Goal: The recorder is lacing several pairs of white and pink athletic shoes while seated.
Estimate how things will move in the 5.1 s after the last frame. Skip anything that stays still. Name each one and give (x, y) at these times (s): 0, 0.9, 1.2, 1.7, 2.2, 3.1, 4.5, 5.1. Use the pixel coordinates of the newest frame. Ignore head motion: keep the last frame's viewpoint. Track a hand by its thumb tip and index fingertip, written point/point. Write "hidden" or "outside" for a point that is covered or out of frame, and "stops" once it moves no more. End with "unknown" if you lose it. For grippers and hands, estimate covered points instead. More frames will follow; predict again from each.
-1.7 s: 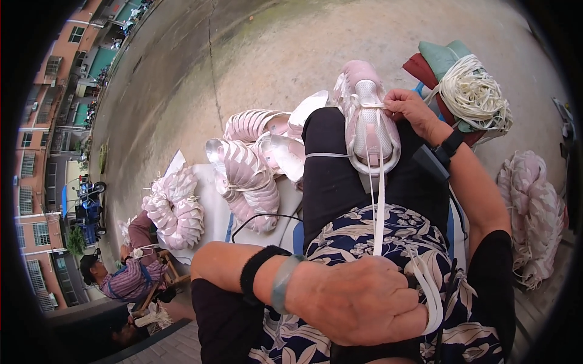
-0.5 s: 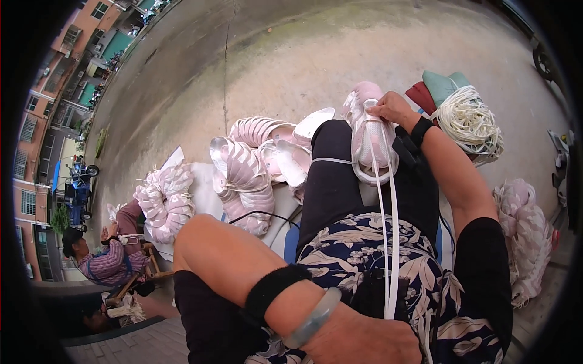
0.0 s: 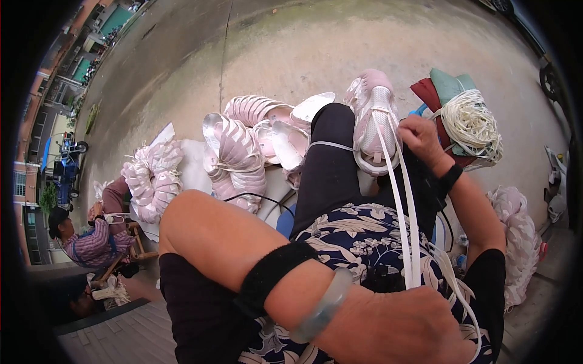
pink and white shoe upper: (375, 123) (369, 120) (359, 109) (374, 113) (380, 112) (376, 106) (375, 99) (375, 95)
white flat shoelace: (404, 196) (423, 180) (417, 170) (413, 158) (369, 121) (384, 119) stops
left hand: outside/(443, 358) outside/(464, 354) outside/(468, 352) (473, 358)/(474, 326) (216, 92)/(233, 99) (383, 131)/(383, 114) (375, 135)/(373, 123) (373, 128)/(371, 117)
right hand: (401, 130)/(401, 129) (395, 139)/(392, 126) (397, 143)/(393, 130) (398, 142)/(399, 144) (477, 162)/(478, 168) (398, 139)/(399, 120) stops

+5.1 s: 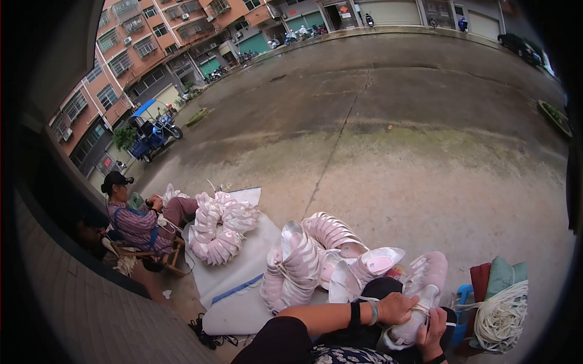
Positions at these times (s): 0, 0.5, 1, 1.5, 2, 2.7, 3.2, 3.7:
left hand: (409, 313)/(413, 303) (410, 312)/(415, 301) (410, 311)/(415, 301) (411, 311)/(415, 301) (410, 312)/(415, 302) (409, 311)/(415, 300) (404, 308)/(408, 302) (395, 307)/(400, 303)

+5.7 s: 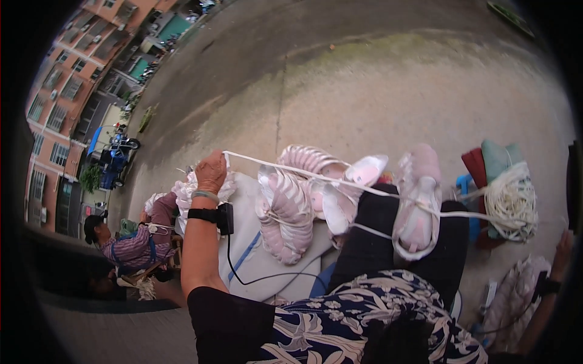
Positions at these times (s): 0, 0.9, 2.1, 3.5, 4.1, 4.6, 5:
white flat shoelace: (414, 204) (419, 207) (423, 204) (421, 203) (420, 195) stops
left hand: (219, 157)/(217, 159) (341, 235)/(333, 243) (401, 209)/(402, 212) (402, 204)/(403, 206) (396, 199)/(397, 201) (398, 201)/(398, 201) (401, 192)/(399, 196)

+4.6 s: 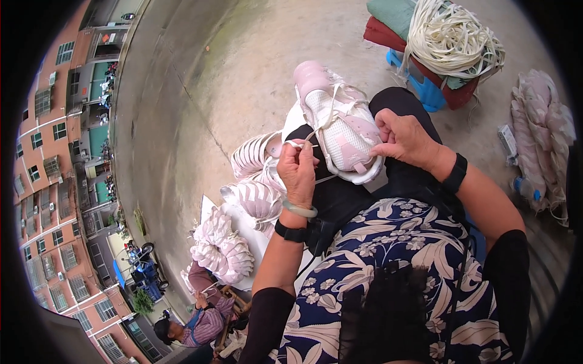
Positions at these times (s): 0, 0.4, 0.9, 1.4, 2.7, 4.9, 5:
white flat shoelace: (328, 116) (331, 113) (324, 122) (327, 126) (322, 145) (332, 121) (332, 121)
left hand: (306, 143)/(309, 141) (306, 131)/(310, 134) (303, 122)/(307, 129) (319, 142)/(326, 147) (351, 166)/(352, 164) (327, 137)/(317, 140) (328, 136)/(319, 139)
right hand: (374, 152)/(384, 127) (365, 91)/(358, 87) (337, 106)/(331, 102) (349, 112)/(350, 108) (341, 123)/(334, 118) (359, 110)/(348, 103) (355, 109)/(346, 104)

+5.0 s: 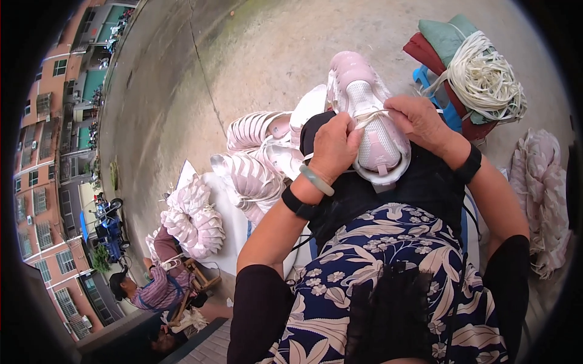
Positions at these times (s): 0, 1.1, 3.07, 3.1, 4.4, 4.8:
white flat shoelace: (368, 116) (362, 106) (368, 121) (368, 122) (369, 117) (364, 122)
left hand: (359, 130)/(348, 130) (360, 123)/(353, 122) (278, 182)/(279, 179) (266, 185)/(267, 183) (331, 174)/(333, 189) (377, 162)/(377, 159)
right hand: (394, 113)/(387, 105) (371, 90)/(377, 90) (499, 130)/(497, 127) (509, 131)/(507, 128) (431, 154)/(433, 159) (390, 107)/(388, 113)

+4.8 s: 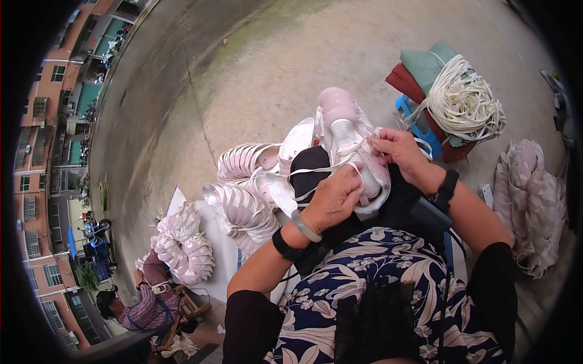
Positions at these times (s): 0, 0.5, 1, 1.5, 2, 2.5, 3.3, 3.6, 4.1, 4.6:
left hand: (361, 190)/(360, 187) (360, 181)/(360, 179) (362, 185)/(360, 183) (360, 182)/(361, 178) (249, 162)/(257, 163) (305, 183)/(312, 185) (329, 166)/(334, 168) (334, 168)/(336, 175) (332, 155)/(335, 165) (340, 156)/(331, 157)
right hand: (373, 138)/(371, 144) (372, 141)/(369, 142) (372, 144)/(368, 143) (366, 151)/(365, 150) (367, 149)/(369, 147) (366, 155)/(369, 152) (371, 152)/(378, 146) (368, 168)/(362, 158) (358, 162)/(349, 153) (359, 161)/(352, 151)

